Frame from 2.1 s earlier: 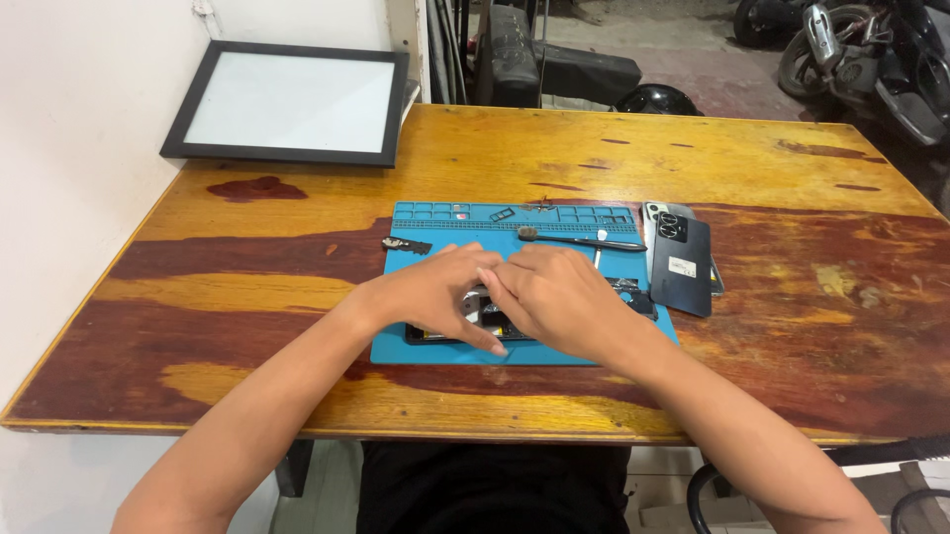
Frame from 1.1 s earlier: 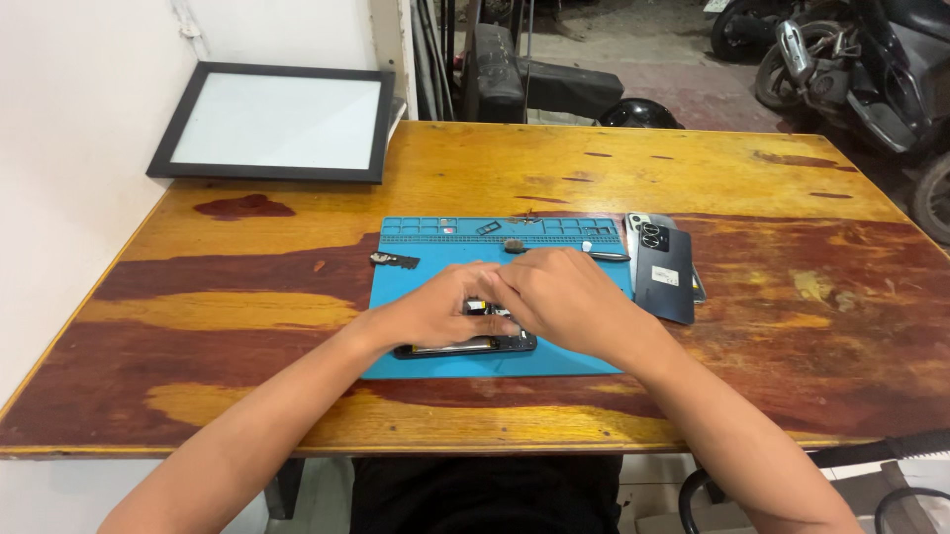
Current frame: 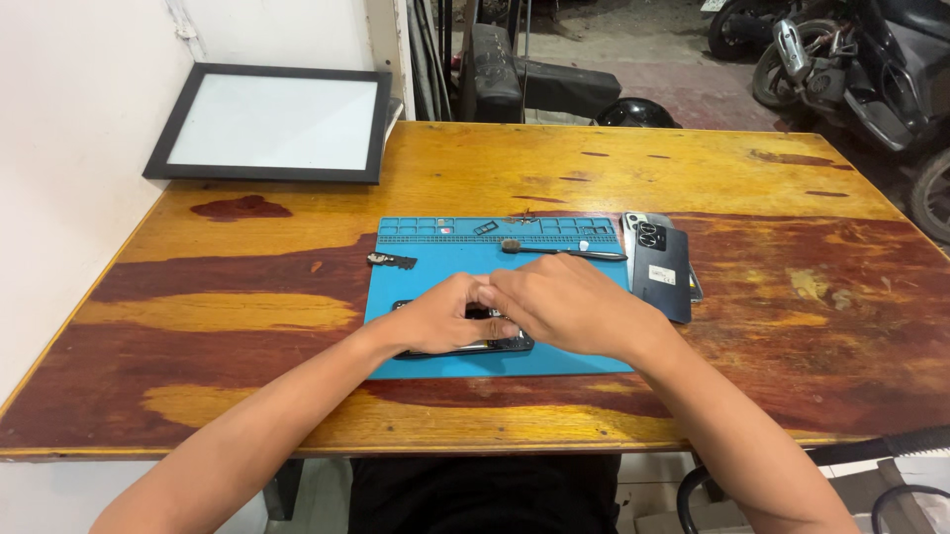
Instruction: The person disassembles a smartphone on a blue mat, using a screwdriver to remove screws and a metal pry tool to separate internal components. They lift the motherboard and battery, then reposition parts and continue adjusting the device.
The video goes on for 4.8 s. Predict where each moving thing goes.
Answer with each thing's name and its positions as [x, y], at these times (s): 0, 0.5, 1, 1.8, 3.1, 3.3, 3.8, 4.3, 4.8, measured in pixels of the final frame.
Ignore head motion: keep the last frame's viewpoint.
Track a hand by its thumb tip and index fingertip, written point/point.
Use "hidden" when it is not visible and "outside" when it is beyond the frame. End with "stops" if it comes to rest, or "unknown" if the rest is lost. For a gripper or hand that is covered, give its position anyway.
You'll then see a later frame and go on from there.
slim gray precision screwdriver: hidden [490, 295] [489, 299] [542, 292] [536, 296] stops
left hand: [522, 337]/[530, 323] [506, 328]/[512, 304] [513, 344]/[517, 318] [524, 337]/[526, 316] [531, 329]/[532, 314] [537, 324]/[534, 318] [530, 324]/[503, 322] [525, 309]/[511, 314] [526, 305]/[514, 307]
right hand: [486, 296]/[518, 311] [491, 282]/[520, 288] [489, 288]/[516, 291] [516, 245]/[541, 263] [509, 264]/[535, 279] [509, 266]/[535, 284] [526, 273]/[543, 285] [512, 268]/[519, 260] [514, 275]/[532, 274]

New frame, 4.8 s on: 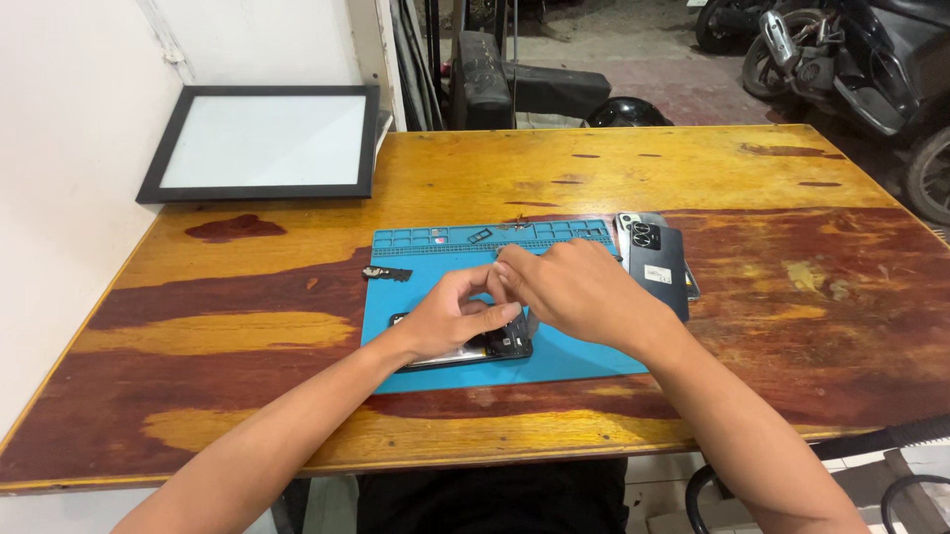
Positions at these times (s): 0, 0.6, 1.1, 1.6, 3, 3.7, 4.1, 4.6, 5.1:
slim gray precision screwdriver: [525, 304] [549, 295] [551, 285] [555, 274] [522, 289] [415, 286] [394, 295] stops
left hand: [516, 310]/[505, 312] [520, 356]/[514, 351] [513, 342]/[514, 336] [511, 341]/[515, 338] [453, 294]/[443, 288] [401, 315]/[414, 289] [398, 307]/[407, 296] stops
right hand: [502, 280]/[520, 279] [528, 248]/[538, 252] [531, 232]/[532, 228] [541, 219]/[547, 223] [503, 249]/[510, 253] [407, 271]/[421, 262] [380, 271]/[391, 267] stops

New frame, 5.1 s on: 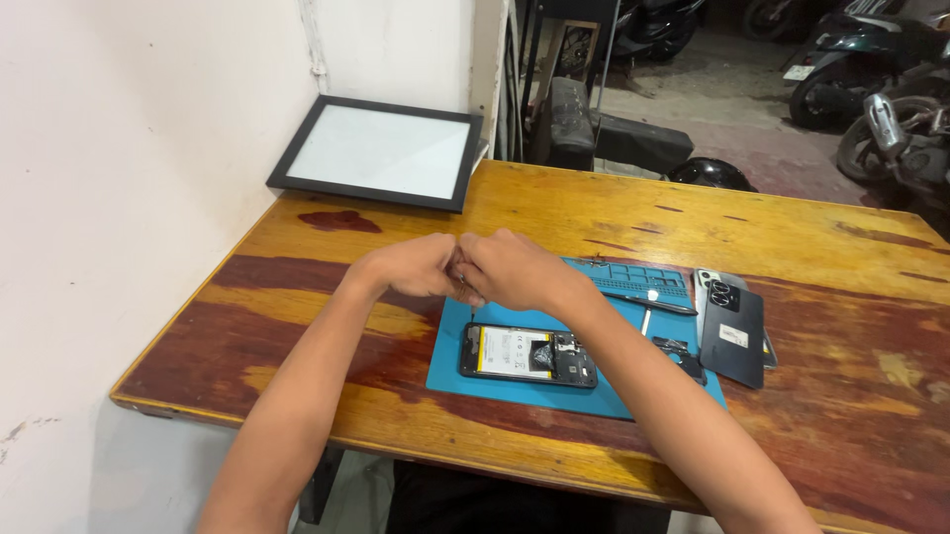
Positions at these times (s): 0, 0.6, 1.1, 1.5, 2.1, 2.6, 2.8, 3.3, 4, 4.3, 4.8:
slim gray precision screwdriver: [471, 292] [470, 291] [471, 293] [469, 289] [475, 292] [471, 288] [472, 293] [485, 283] [529, 251] [538, 249] [554, 244]
left hand: [474, 305]/[477, 297] [474, 307]/[476, 296] [471, 308]/[463, 295] [465, 306]/[469, 296] [452, 324]/[456, 309] [453, 317]/[461, 286] [463, 303]/[464, 285] [466, 309]/[459, 278] [460, 318]/[463, 316] [462, 315]/[449, 320] [467, 310]/[455, 313]
right hand: [459, 267]/[474, 263] [458, 268]/[465, 264] [456, 273]/[468, 269] [472, 277]/[472, 271] [465, 261]/[487, 256] [465, 264]/[483, 248] [469, 268]/[476, 248] [473, 243]/[490, 238] [521, 202]/[542, 208] [530, 197]/[553, 203] [549, 189]/[569, 201]

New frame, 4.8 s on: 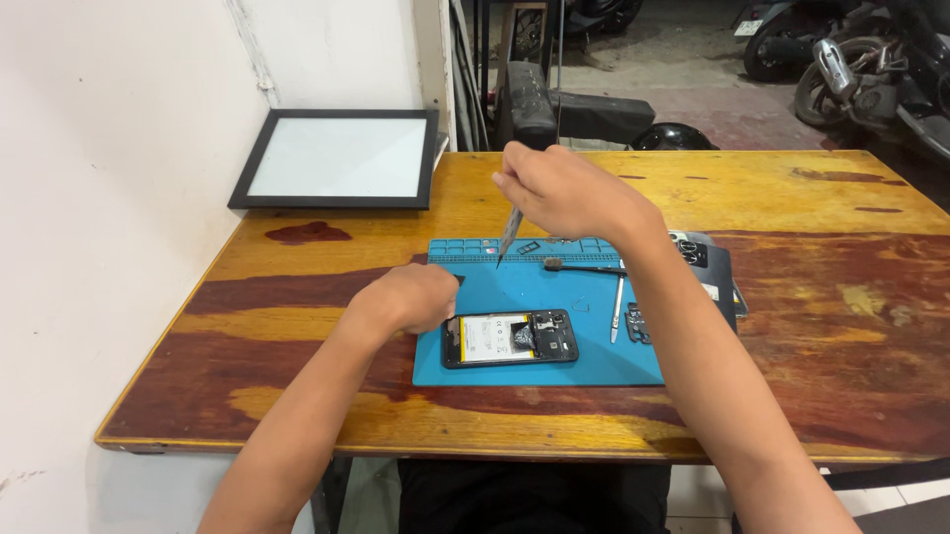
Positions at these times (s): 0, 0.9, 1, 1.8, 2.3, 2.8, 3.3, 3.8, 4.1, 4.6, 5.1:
slim gray precision screwdriver: [512, 227] [512, 233] [512, 232] [464, 287] [462, 289] [457, 293] [455, 276] [455, 286] [452, 293] hidden hidden
left hand: [444, 305]/[433, 310] [444, 302]/[431, 310] [438, 298]/[423, 307] [456, 273]/[460, 273] [453, 277]/[450, 271] [446, 279]/[446, 270] [431, 295]/[436, 284] [438, 290]/[438, 278] [438, 311]/[441, 299] [415, 302]/[449, 277] [441, 244]/[423, 273]
right hand: [499, 174]/[521, 184] [493, 184]/[515, 191] [493, 182]/[516, 189] [440, 262]/[451, 267] [439, 269]/[455, 273] [437, 280]/[450, 272] [456, 301]/[453, 277] [444, 315]/[434, 289] [420, 263]/[439, 264] [402, 298]/[436, 220] [419, 355]/[435, 224]

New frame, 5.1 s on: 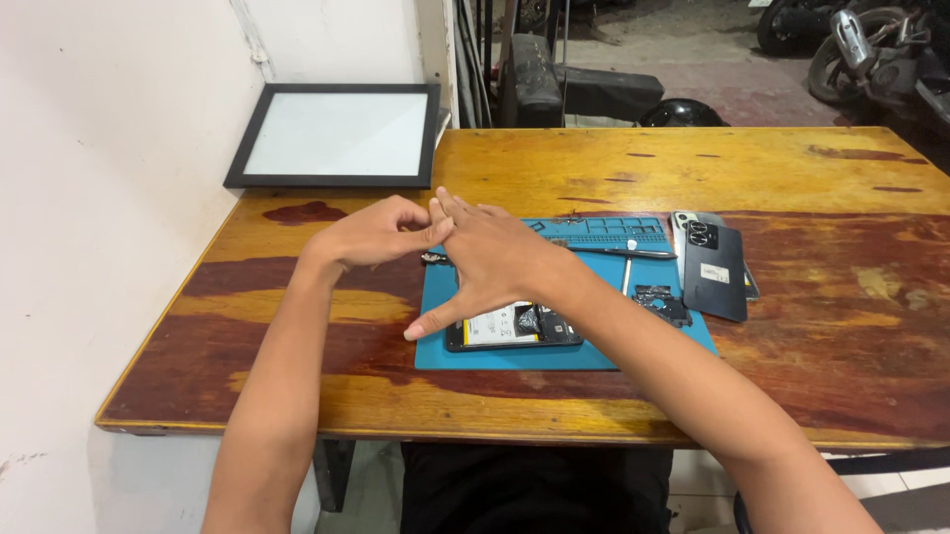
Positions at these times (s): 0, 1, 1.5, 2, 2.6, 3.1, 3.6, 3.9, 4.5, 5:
slim gray precision screwdriver: hidden [461, 283] [464, 278] [490, 254] [523, 256] [463, 295] [455, 292] [455, 292] hidden hidden
left hand: [445, 230]/[426, 260] [455, 233]/[453, 263] [443, 221]/[409, 264] [481, 288]/[488, 269] [481, 272]/[476, 263] [462, 267]/[461, 266] [447, 266]/[447, 265] [426, 303]/[440, 290] [435, 311]/[440, 300] [439, 313]/[439, 296]
right hand: [421, 344]/[439, 209] [457, 258]/[457, 224] [442, 253]/[463, 248] [467, 214]/[468, 181] [485, 206]/[502, 214] [422, 260]/[451, 266] [420, 260]/[440, 267] [430, 257]/[448, 275] [406, 270]/[434, 280] [414, 266]/[443, 267]

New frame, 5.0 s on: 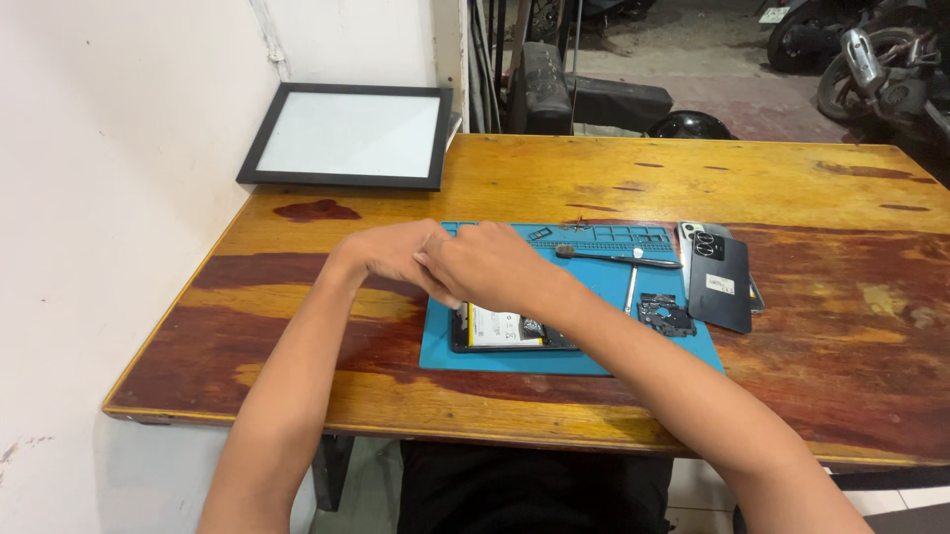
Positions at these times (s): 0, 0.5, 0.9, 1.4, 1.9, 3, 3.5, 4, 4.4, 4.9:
left hand: [445, 308]/[445, 291] [447, 277]/[445, 273] [452, 282]/[454, 272] [454, 279]/[452, 271] [450, 275]/[445, 271] [459, 293]/[458, 291] [459, 291]/[468, 289] [459, 301]/[461, 286] [453, 298]/[464, 282] [443, 283]/[448, 266]
right hand: [421, 259]/[449, 261] [458, 270]/[429, 241] [456, 264]/[438, 236] [456, 263]/[434, 235] [453, 263]/[428, 237] [432, 230]/[450, 244] [434, 232]/[450, 241] [431, 234]/[444, 237] [426, 244]/[431, 245] [436, 250]/[438, 238]

